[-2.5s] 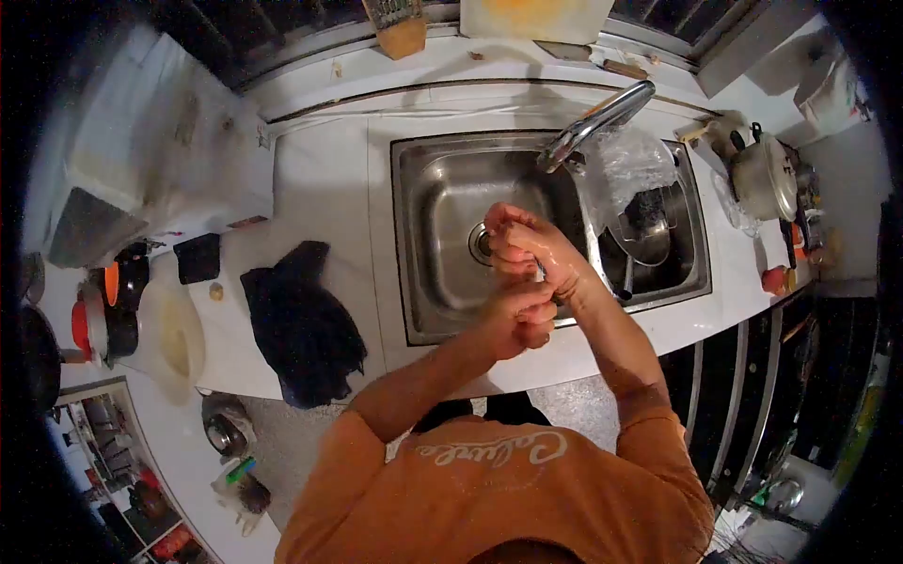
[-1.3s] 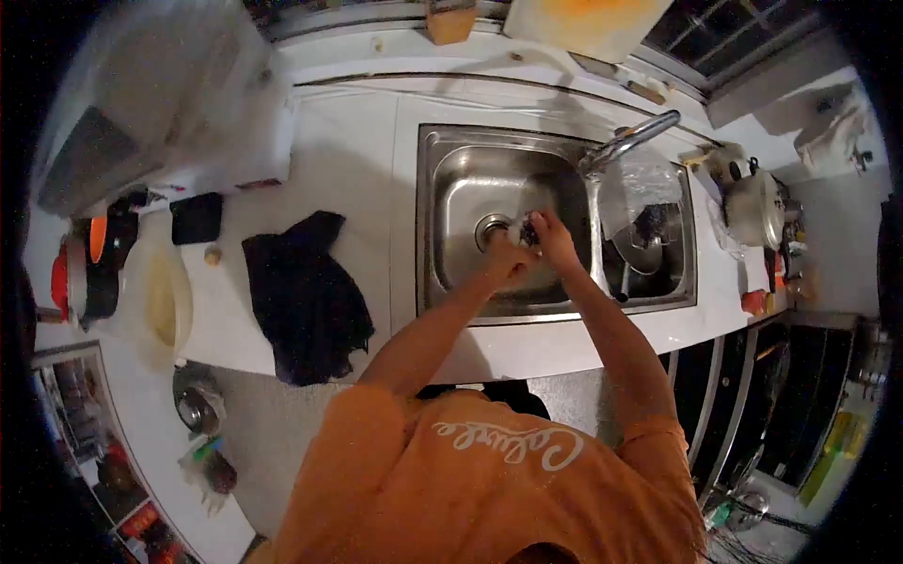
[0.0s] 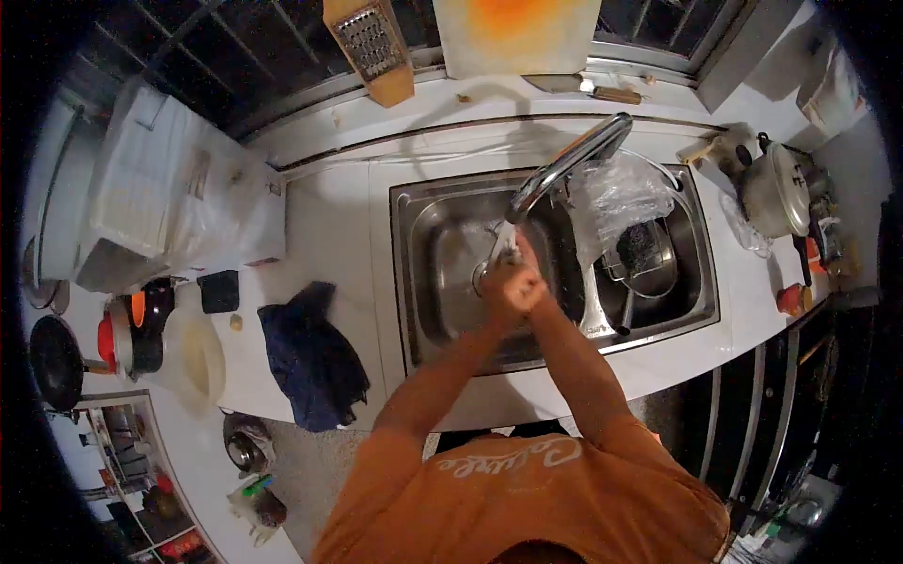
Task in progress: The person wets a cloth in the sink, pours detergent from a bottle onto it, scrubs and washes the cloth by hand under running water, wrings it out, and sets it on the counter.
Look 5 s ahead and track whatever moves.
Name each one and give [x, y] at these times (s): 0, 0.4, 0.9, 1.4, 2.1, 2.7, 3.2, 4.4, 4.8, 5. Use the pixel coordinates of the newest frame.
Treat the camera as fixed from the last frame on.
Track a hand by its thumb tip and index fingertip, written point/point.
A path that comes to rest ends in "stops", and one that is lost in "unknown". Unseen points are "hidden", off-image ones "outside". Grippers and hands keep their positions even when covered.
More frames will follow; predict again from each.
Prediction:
white knitted dishcloth: [511, 259] [510, 263] [509, 267] [502, 267] [493, 267] [496, 272] hidden [495, 311] [491, 306] [489, 297]
left hand: [532, 274]/[524, 261] [529, 252]/[516, 252] [535, 285]/[529, 273] [515, 262]/[506, 262] [470, 247]/[485, 245] [489, 291]/[497, 267] [515, 266]/[506, 263] [497, 274]/[475, 251] [479, 284]/[511, 289] [477, 302]/[509, 309]
right hand: [517, 238]/[498, 240] [518, 245]/[506, 252] [516, 247]/[503, 238] [511, 249]/[496, 255] [521, 255]/[508, 242] [537, 226]/[535, 213] [510, 259]/[494, 257] [501, 277]/[486, 276] [485, 287]/[489, 272] [515, 270]/[486, 246]

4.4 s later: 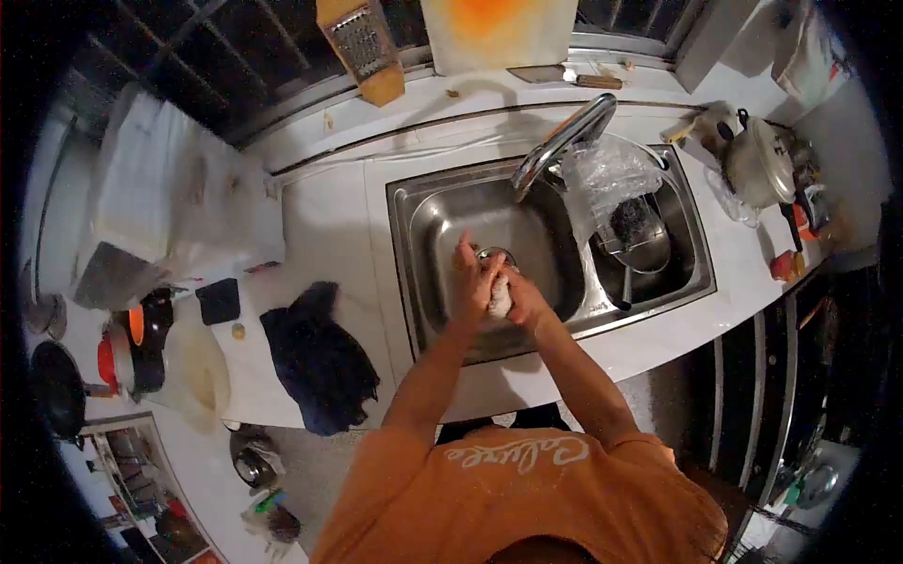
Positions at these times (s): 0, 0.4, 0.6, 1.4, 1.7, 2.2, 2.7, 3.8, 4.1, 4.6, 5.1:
white knitted dishcloth: [499, 295] [496, 288] [496, 277] [501, 276] [501, 275] [501, 274] [500, 272] [562, 359] [564, 309] [578, 231] [551, 151]
left hand: [499, 258]/[476, 238] [482, 267]/[513, 271] [484, 282]/[515, 286] [521, 284]/[518, 296] [518, 277]/[509, 282] [509, 298]/[507, 302] [510, 293]/[493, 271] [541, 322]/[545, 287] [488, 226]/[491, 199] [466, 130]/[462, 149] [457, 132]/[448, 120]
right hand: [502, 261]/[487, 261] [489, 270]/[491, 255] [518, 248]/[488, 230] [477, 231]/[483, 252] [492, 234]/[503, 245] [523, 251]/[522, 252] [521, 272]/[515, 275] [607, 348]/[587, 304] [666, 315]/[647, 285] [699, 206]/[683, 200] [682, 240]/[681, 233]

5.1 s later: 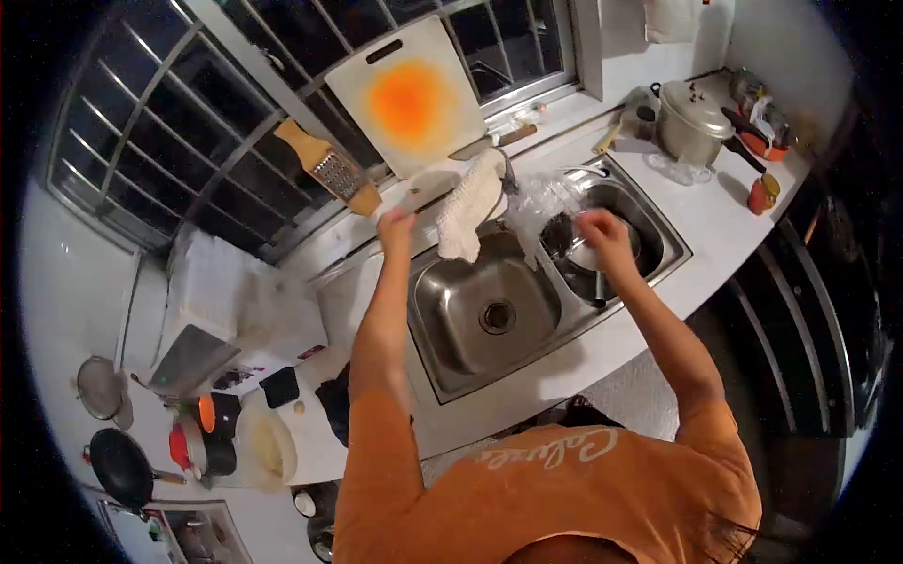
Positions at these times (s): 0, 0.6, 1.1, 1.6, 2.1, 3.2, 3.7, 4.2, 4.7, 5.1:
dark navy cloth: [336, 402] [336, 402] [336, 402] [336, 402] [336, 402] [336, 402] [336, 402] [356, 413] [359, 321] [364, 331]
left hand: [412, 218]/[405, 212] [429, 328]/[445, 307] [444, 281]/[449, 277] [450, 246]/[457, 237] [461, 269]/[468, 261] [473, 272]/[473, 269] [461, 318]/[470, 299] [404, 420]/[382, 398] [400, 296]/[379, 280] [393, 334]/[378, 312]
right hand: [584, 225]/[583, 220] [558, 350]/[547, 340] [496, 304]/[493, 283] [484, 276]/[481, 249] [445, 302]/[443, 301] [470, 274]/[468, 270] [479, 287]/[479, 282] [576, 370]/[572, 357] [584, 372]/[582, 364] [632, 386]/[631, 377]

